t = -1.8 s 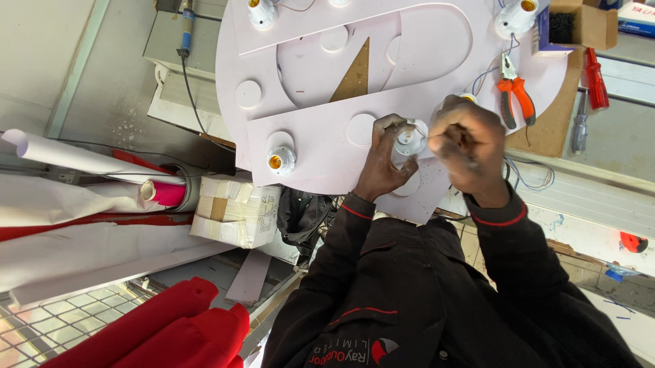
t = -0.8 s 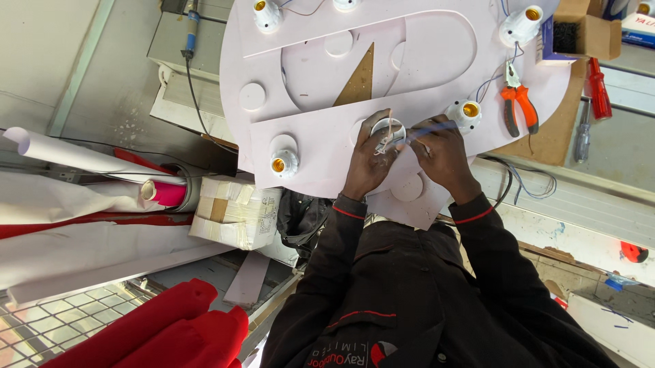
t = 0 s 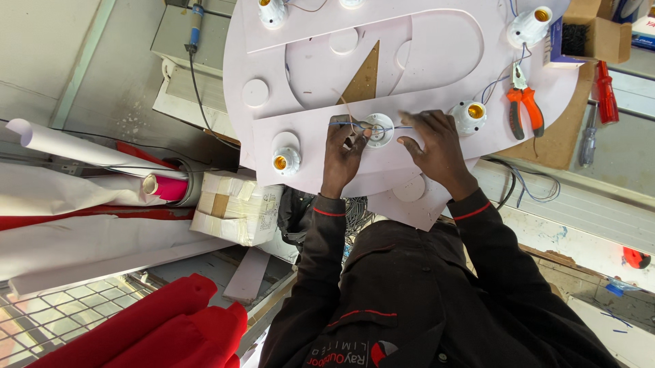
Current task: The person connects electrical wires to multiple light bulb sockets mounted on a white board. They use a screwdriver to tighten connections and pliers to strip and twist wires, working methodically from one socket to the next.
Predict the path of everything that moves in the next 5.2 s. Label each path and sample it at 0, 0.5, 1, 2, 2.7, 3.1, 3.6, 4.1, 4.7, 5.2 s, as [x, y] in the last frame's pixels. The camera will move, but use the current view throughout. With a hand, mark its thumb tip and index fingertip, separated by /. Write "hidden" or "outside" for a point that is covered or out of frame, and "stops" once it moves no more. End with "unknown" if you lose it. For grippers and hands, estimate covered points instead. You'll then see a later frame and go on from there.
left hand: [371, 129]/[367, 131] [358, 128]/[362, 128] [351, 140]/[380, 120] [352, 135]/[360, 124] [349, 138]/[350, 134] [348, 141]/[351, 137] [349, 140]/[350, 138] [349, 137]/[349, 138] [350, 138]/[350, 138] [350, 144]/[349, 139]
right hand: [398, 136]/[399, 119] [385, 149]/[383, 117] [386, 129]/[382, 141] [383, 154]/[375, 117] [371, 151]/[368, 113] [368, 151]/[368, 117] [369, 149]/[370, 119] [369, 148]/[370, 114] [366, 150]/[372, 113] [365, 152]/[373, 108]

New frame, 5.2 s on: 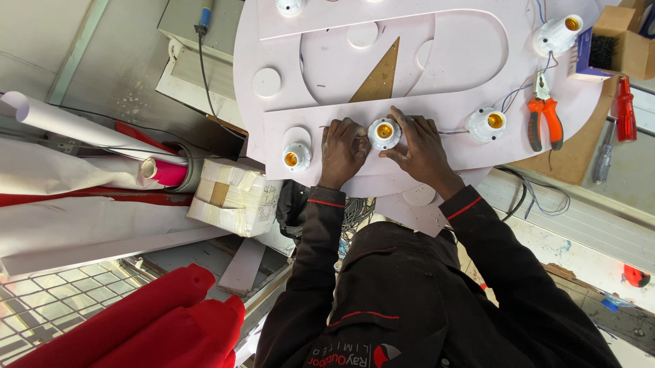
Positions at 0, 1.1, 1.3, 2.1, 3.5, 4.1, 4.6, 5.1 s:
white bulb socket: [384, 133] [383, 133] [383, 134] [384, 133] [384, 134] [401, 133] [401, 116] [416, 131]
orange-handled pliers: [543, 108] [543, 108] [543, 108] [543, 108] [543, 108] [539, 110] [525, 150] [399, 160]
left hand: [364, 144]/[363, 139] [364, 144]/[363, 138] [362, 144]/[364, 136] [363, 143]/[363, 137] [363, 141]/[361, 139] [378, 142]/[382, 140] [377, 122]/[380, 120] [392, 128]/[394, 125]
right hand: [379, 153]/[392, 108] [381, 151]/[395, 105] [381, 151]/[395, 105] [380, 152]/[394, 107] [467, 126]/[482, 97] [523, 131]/[547, 108] [507, 152]/[512, 127] [386, 178]/[387, 171]

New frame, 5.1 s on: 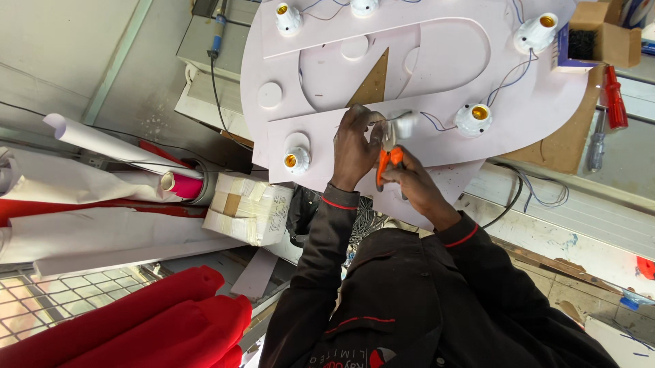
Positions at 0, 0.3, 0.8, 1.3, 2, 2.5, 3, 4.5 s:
white bulb socket: [402, 126] [402, 120] [399, 120] [401, 123] [400, 122] [399, 121] [409, 124] [424, 106]
orange-handled pliers: [390, 154] [399, 143] [389, 139] [395, 140] [403, 143] [411, 147] [415, 145] [431, 126]
left hand: [380, 124]/[381, 121] [387, 127]/[390, 123] [380, 127]/[383, 123] [385, 127]/[388, 127] [390, 136]/[390, 138] [397, 136]/[407, 141] [404, 134]/[399, 145] [357, 82]/[358, 53]
right hand: [380, 174]/[381, 167] [387, 162]/[388, 154] [377, 152]/[377, 137] [378, 150]/[381, 135] [388, 148]/[388, 150] [398, 150]/[399, 139] [397, 150]/[403, 137] [416, 131]/[417, 132]

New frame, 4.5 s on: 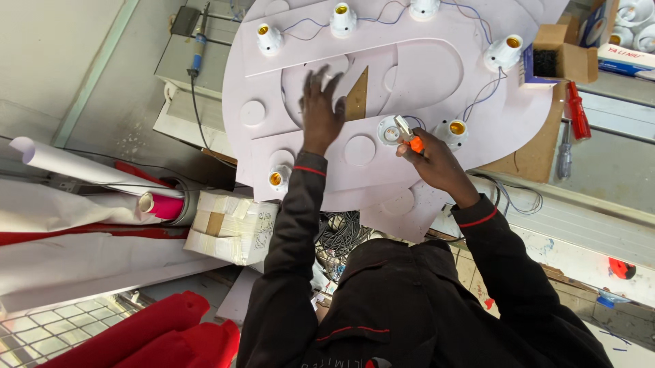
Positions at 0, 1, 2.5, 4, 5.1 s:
white bulb socket: [392, 131] [392, 131] [392, 131] [412, 121] [409, 110]
orange-handled pliers: [413, 141] [443, 126] [477, 128] [526, 121] [583, 154]
left hand: [340, 100]/[340, 72] [420, 123]/[424, 121] [468, 141]/[475, 132] [430, 128]/[435, 129] [505, 213]/[511, 204]
right hand: [400, 147]/[401, 147] [434, 134]/[435, 118] [471, 141]/[470, 125] [501, 125]/[519, 118] [564, 164]/[559, 140]

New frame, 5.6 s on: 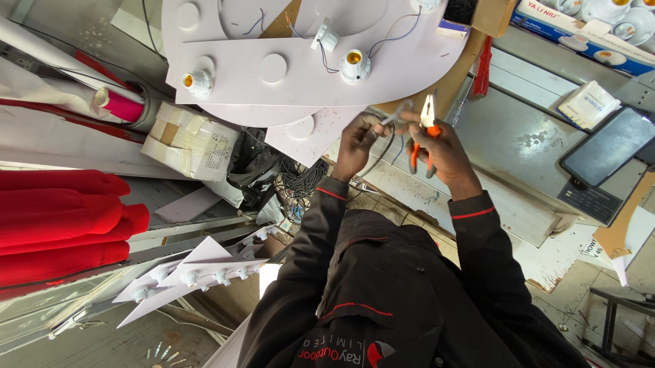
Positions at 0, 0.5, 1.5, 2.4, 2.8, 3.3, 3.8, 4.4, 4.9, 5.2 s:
orange-handled pliers: [428, 131] [407, 85] [265, 71] [240, 54] [238, 42] [245, 41] [257, 53] [266, 59] [278, 60] [277, 55]
long blue and brown wire pair: [395, 125] [370, 103] [239, 54] [209, 49] [198, 33] [209, 34] [225, 54] [231, 62] stops
left hand: [382, 125]/[384, 124] [358, 120]/[359, 113] [182, 51]/[181, 35] [195, 48]/[179, 51] [174, 31]/[172, 3] [182, 34]/[197, 29] [192, 54]/[200, 56] [195, 65]/[202, 62] [187, 64]/[192, 61] [189, 61]/[191, 61]
right hand: [409, 127]/[401, 116] [383, 80]/[384, 89] [261, 71]/[264, 69] [230, 52]/[240, 53] [225, 42]/[235, 47] [233, 41]/[241, 44] [250, 56]/[255, 53] [264, 62]/[265, 54] [272, 65]/[274, 61] [270, 60]/[275, 57]

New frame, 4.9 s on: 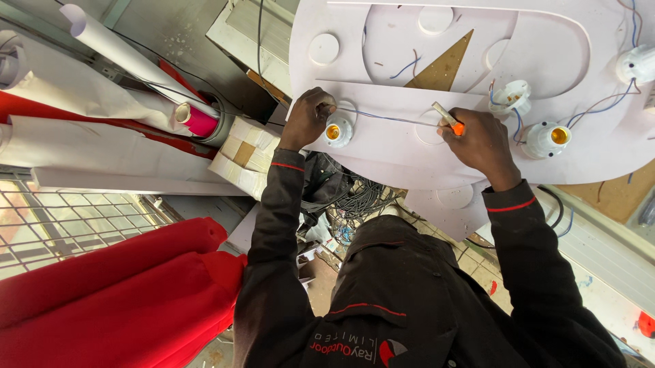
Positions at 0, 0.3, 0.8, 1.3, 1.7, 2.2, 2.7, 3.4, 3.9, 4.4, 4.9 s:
right hand: [448, 130]/[445, 123] [451, 127]/[450, 120] [457, 129]/[457, 119] [459, 133]/[458, 123] stops

